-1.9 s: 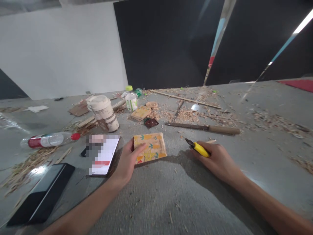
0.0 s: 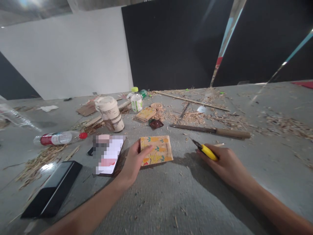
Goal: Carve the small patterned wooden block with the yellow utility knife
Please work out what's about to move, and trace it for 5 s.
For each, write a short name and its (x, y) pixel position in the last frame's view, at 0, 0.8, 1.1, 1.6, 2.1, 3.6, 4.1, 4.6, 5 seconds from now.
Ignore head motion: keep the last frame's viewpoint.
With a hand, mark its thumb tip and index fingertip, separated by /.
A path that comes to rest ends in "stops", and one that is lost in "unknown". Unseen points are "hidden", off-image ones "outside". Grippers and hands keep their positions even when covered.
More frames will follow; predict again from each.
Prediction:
yellow patterned wooden block: (156, 150) (157, 150) (157, 150) (157, 150) (157, 151) hidden (156, 164) (159, 163) (158, 162)
yellow utility knife: (207, 151) (211, 151) (209, 154) (209, 157) (204, 156) (189, 160) (181, 163) (179, 172) (179, 173)
right hand: (198, 153)/(201, 159) (200, 151)/(202, 154) (200, 154)/(199, 154) (199, 156)/(198, 156) (198, 157)/(197, 157) (178, 164)/(182, 164) (177, 167)/(182, 169) (179, 179)/(177, 173) (180, 180)/(175, 170)

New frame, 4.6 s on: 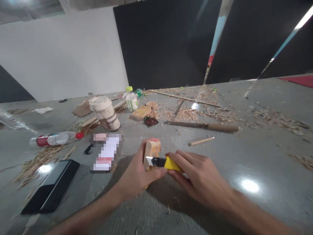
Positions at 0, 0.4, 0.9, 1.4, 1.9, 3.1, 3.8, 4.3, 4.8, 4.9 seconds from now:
yellow patterned wooden block: (152, 157) (151, 156) (149, 155) (148, 156) (149, 155) (156, 160) (154, 169) (155, 169) (156, 170) (156, 172)
yellow utility knife: (170, 164) (170, 165) (169, 165) (170, 164) (170, 162) (186, 162) (182, 159) stops
left hand: (166, 169)/(158, 145) (167, 169)/(157, 143) (166, 169)/(156, 143) (166, 170)/(156, 142) (165, 163)/(156, 144) (168, 177)/(160, 138) (120, 146)/(118, 135) (115, 145)/(122, 133) (158, 170)/(167, 151) (160, 174)/(170, 159)
right hand: (169, 170)/(169, 165) (171, 171)/(167, 162) (173, 170)/(162, 155) (173, 169)/(162, 153) (172, 168)/(166, 153) (172, 164)/(169, 151) (169, 165)/(177, 167) (169, 165)/(176, 166) (169, 165)/(170, 162) (169, 165)/(166, 155)

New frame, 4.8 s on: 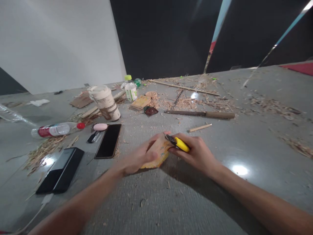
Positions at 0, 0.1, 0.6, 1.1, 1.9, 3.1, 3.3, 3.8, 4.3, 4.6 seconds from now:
yellow patterned wooden block: (157, 153) (158, 155) (151, 141) (154, 144) (154, 147) (152, 140) stops
yellow utility knife: (180, 144) (179, 143) (175, 137) (174, 142) (173, 143) (169, 153) (169, 154) stops
left hand: (160, 150)/(168, 136) (162, 155)/(170, 143) (147, 129)/(160, 128) (152, 135)/(160, 127) (153, 141)/(160, 128) (168, 157)/(155, 122) (168, 159)/(156, 123) (169, 162)/(158, 124) (167, 158)/(157, 125) (167, 159)/(159, 130)
right hand: (169, 149)/(169, 146) (169, 148)/(166, 140) (172, 140)/(173, 137) (171, 147)/(171, 144) (170, 149)/(172, 148) (166, 158)/(166, 156) (167, 159)/(166, 157) (167, 160)/(170, 162) (165, 160)/(168, 161) (166, 161)/(166, 161)

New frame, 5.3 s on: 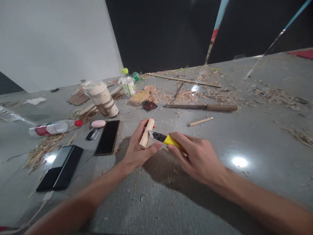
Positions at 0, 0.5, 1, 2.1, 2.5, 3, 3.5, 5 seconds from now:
yellow utility knife: (170, 140) (167, 150) (167, 144) (167, 148) (171, 140) (167, 142) (171, 136) (170, 137)
left hand: (162, 143)/(155, 123) (169, 157)/(156, 121) (165, 146)/(158, 127) (167, 152)/(159, 127) (160, 141)/(153, 124) (163, 142)/(158, 127) (130, 120)/(151, 120) (128, 120)/(145, 122)
right hand: (168, 147)/(170, 146) (166, 156)/(170, 158) (168, 149)/(167, 146) (166, 153)/(165, 152) (169, 146)/(170, 142) (167, 145)/(171, 150) (170, 138)/(175, 146) (169, 138)/(176, 146)

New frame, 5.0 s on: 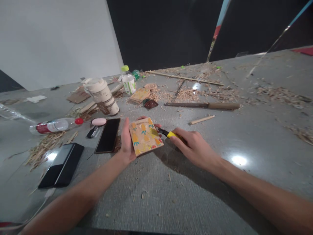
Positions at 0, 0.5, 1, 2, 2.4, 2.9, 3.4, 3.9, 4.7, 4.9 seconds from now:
yellow patterned wooden block: (146, 136) (146, 136) (146, 137) (147, 137) (148, 137) (152, 142) (148, 133) stops
left hand: (129, 118)/(146, 120) (128, 118)/(148, 119) (128, 118)/(149, 118) (130, 117)/(150, 118) (141, 127)/(145, 118) (161, 154)/(161, 127) (154, 133)/(157, 124) (156, 130)/(156, 125) (153, 132)/(154, 128) (152, 132)/(153, 129)
right hand: (170, 136)/(177, 144) (170, 136)/(176, 144) (170, 137)/(175, 144) (170, 137)/(176, 145) (171, 136)/(177, 144) (176, 134)/(181, 143) (169, 141)/(173, 145) (166, 145)/(173, 147) (171, 137)/(176, 149) (173, 134)/(180, 150)

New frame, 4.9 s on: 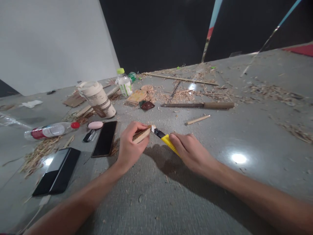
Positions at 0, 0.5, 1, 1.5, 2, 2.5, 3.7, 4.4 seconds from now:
yellow utility knife: (168, 140) (169, 139) (171, 134) (181, 125) (171, 136) (180, 129) (175, 128) (174, 127)
left hand: (148, 134)/(149, 131) (148, 135)/(149, 134) (151, 131)/(148, 133) (149, 131)/(144, 134) (147, 130)/(144, 127) (150, 132)/(146, 126) (133, 120)/(146, 121) (131, 119)/(148, 121)
right hand: (168, 135)/(177, 151) (168, 131)/(179, 148) (170, 125)/(181, 142) (181, 115)/(189, 133) (171, 129)/(181, 144) (179, 120)/(186, 136) (169, 135)/(173, 124) (173, 132)/(172, 125)

